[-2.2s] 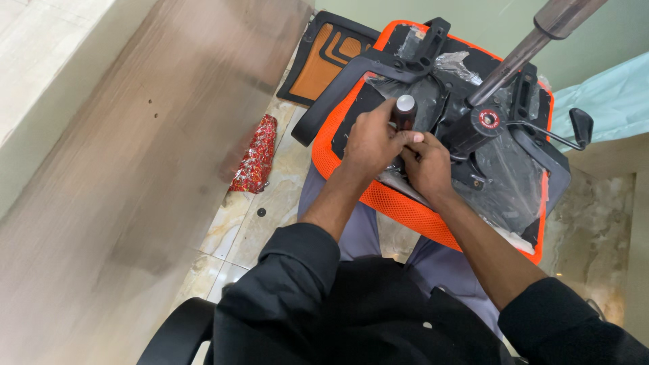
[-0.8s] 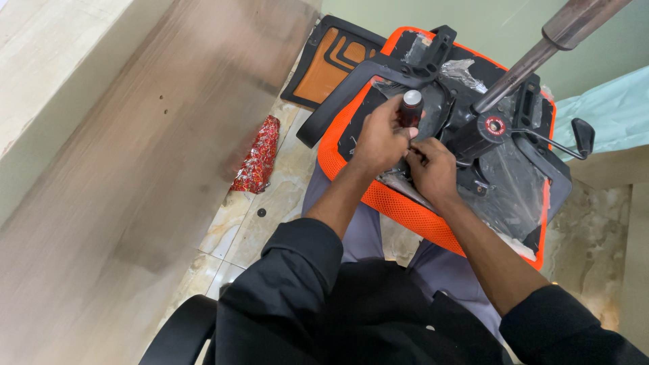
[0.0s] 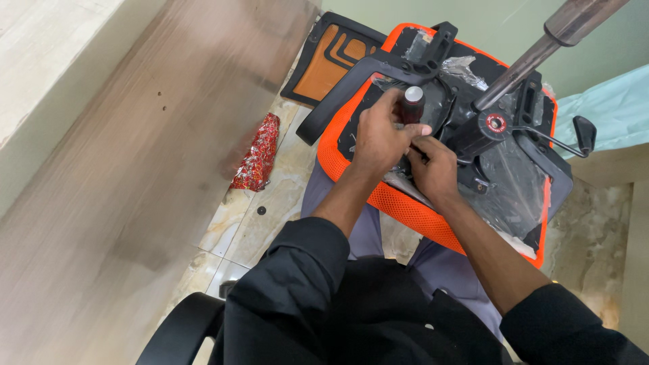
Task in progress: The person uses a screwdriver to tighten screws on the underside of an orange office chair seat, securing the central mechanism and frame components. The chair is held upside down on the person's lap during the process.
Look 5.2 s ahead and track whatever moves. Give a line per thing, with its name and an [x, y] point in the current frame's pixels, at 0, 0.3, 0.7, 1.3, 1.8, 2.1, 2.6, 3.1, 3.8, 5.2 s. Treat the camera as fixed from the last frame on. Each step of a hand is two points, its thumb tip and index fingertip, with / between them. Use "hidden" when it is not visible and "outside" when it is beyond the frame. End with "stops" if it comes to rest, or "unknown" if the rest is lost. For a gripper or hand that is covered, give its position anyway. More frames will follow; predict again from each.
red and black screwdriver: [412, 111] [408, 115] [402, 118] [403, 124] [409, 125] [409, 121] [427, 133] [420, 135] [437, 132] [429, 164]
left hand: [428, 131]/[409, 102] [418, 130]/[411, 89] [414, 129]/[402, 93] [417, 136]/[408, 102] [419, 140]/[407, 103] [414, 138]/[407, 104] [421, 149]/[431, 107] [423, 148]/[419, 108] [439, 150]/[429, 118] [399, 160]/[392, 136]
right hand: [408, 151]/[409, 141] [409, 151]/[407, 143] [407, 151]/[408, 140] [406, 151]/[408, 145] [408, 154]/[409, 148] [411, 154]/[407, 145] [409, 156]/[410, 148] [410, 157]/[410, 151] [413, 155]/[418, 146] [454, 184]/[455, 169]

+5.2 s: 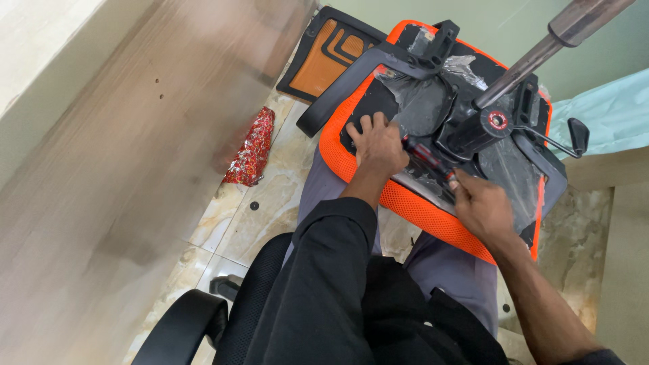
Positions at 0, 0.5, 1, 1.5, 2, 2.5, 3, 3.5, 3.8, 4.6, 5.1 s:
red and black screwdriver: [430, 161] [436, 168] [429, 179] [447, 192] [442, 192] [502, 120] [483, 131] [482, 135] [486, 136] [495, 130] [499, 136]
orange office chair seat: [449, 137] [449, 136] [448, 140] [460, 142] [457, 140] [457, 146] [456, 144] [459, 145] stops
left hand: [399, 156]/[393, 131] [404, 155]/[401, 131] [372, 126]/[332, 116] [368, 158]/[359, 149] [414, 155]/[422, 144] [414, 160]/[429, 147] [413, 154]/[428, 144] [417, 157]/[427, 149] [422, 160]/[427, 150] [424, 162]/[427, 154] [423, 163]/[428, 155]
right hand: [454, 183]/[455, 168] [439, 192]/[447, 199] [440, 196]/[452, 203] [455, 208]/[470, 214] [450, 205]/[469, 220] [514, 142]/[488, 129] [470, 140]/[470, 124] [460, 142]/[481, 124] [460, 140]/[486, 128] [472, 128]/[519, 99] [499, 139]/[512, 112]

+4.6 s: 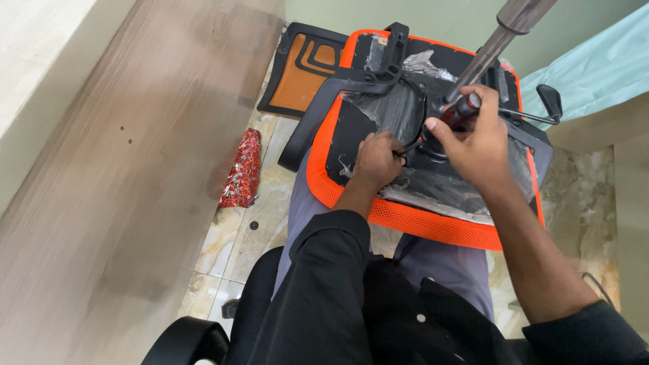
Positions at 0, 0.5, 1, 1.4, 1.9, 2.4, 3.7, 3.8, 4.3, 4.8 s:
red and black screwdriver: [450, 120] [449, 126] [456, 135] [444, 125] [453, 138] [446, 131] [454, 135] stops
right hand: [429, 122]/[464, 87] [449, 129]/[455, 101] [462, 147]/[468, 121] [459, 135]/[443, 116] [462, 154]/[454, 124] [455, 130]/[462, 100] [457, 137]/[460, 108] [458, 139]/[460, 110] [453, 130]/[460, 105] [454, 128]/[464, 112]

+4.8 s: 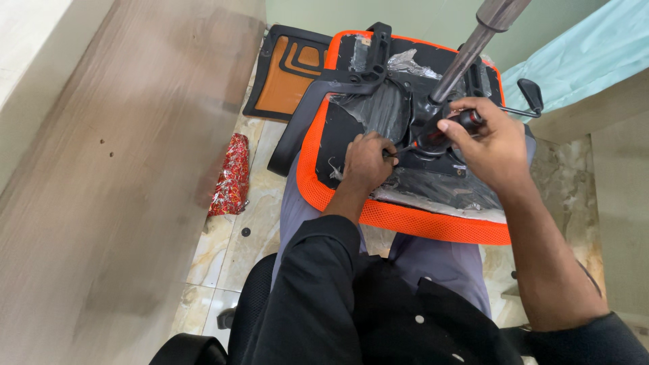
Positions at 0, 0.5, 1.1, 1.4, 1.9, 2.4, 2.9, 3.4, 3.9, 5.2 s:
red and black screwdriver: [441, 133] [445, 140] [439, 138] [440, 139] [432, 152] [442, 147] [438, 147] [443, 156] [443, 147] [447, 146]
right hand: [442, 125]/[451, 108] [445, 135]/[456, 122] [447, 132]/[457, 124] [448, 144]/[449, 115] [430, 160]/[442, 132] [447, 154]/[458, 124] [449, 155]/[449, 135] [454, 161]/[462, 148] [452, 150]/[458, 133] [463, 138]/[482, 125]

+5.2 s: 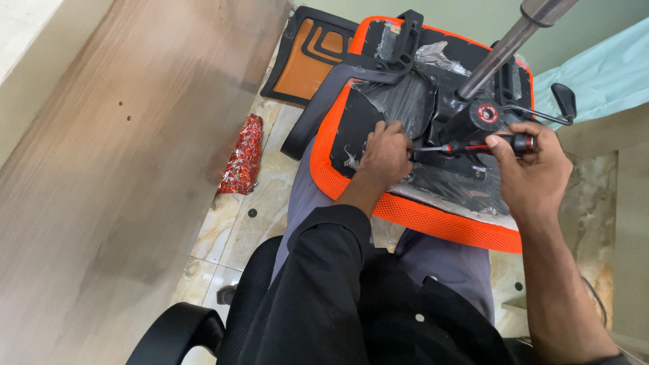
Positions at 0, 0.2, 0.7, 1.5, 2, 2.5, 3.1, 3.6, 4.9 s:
red and black screwdriver: [475, 147] [473, 144] [476, 156] [468, 141] [470, 145] [470, 142] [471, 139] [469, 132] [478, 136]
left hand: [406, 159]/[412, 149] [407, 157]/[416, 147] [406, 155]/[412, 150] [414, 152]/[415, 146] stops
right hand: [493, 140]/[514, 129] [490, 152]/[504, 127] [486, 162]/[501, 140] [483, 141]/[495, 130] [482, 147]/[497, 126] [476, 142]/[493, 122] [485, 147]/[490, 116] [474, 138]/[488, 113] [495, 127]/[509, 127]

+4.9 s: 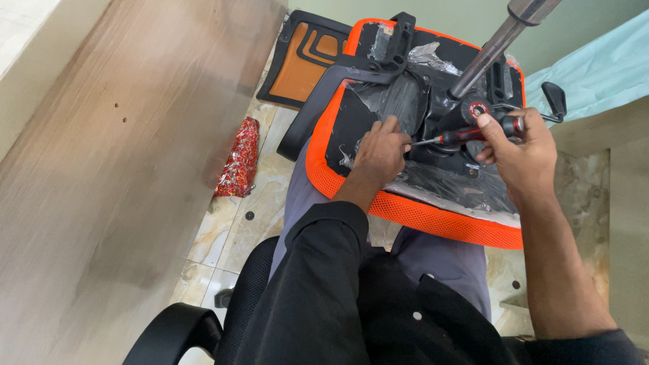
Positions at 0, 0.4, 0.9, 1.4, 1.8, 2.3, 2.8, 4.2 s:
red and black screwdriver: [469, 134] [469, 133] [471, 134] [468, 131] [470, 138] [471, 135] [471, 135] [430, 151]
left hand: [409, 151]/[410, 144] [412, 148]/[409, 144] [411, 147]/[409, 143] [408, 146]/[408, 141] [407, 149]/[409, 140] [410, 148]/[411, 142] [410, 146]/[413, 144] [407, 148]/[408, 121]
right hand: [486, 125]/[499, 125] [487, 134]/[500, 111] [484, 139]/[509, 107] [487, 143]/[508, 111] [481, 133]/[504, 113] [488, 124]/[498, 126] [483, 125]/[499, 122] [419, 164]/[427, 137]

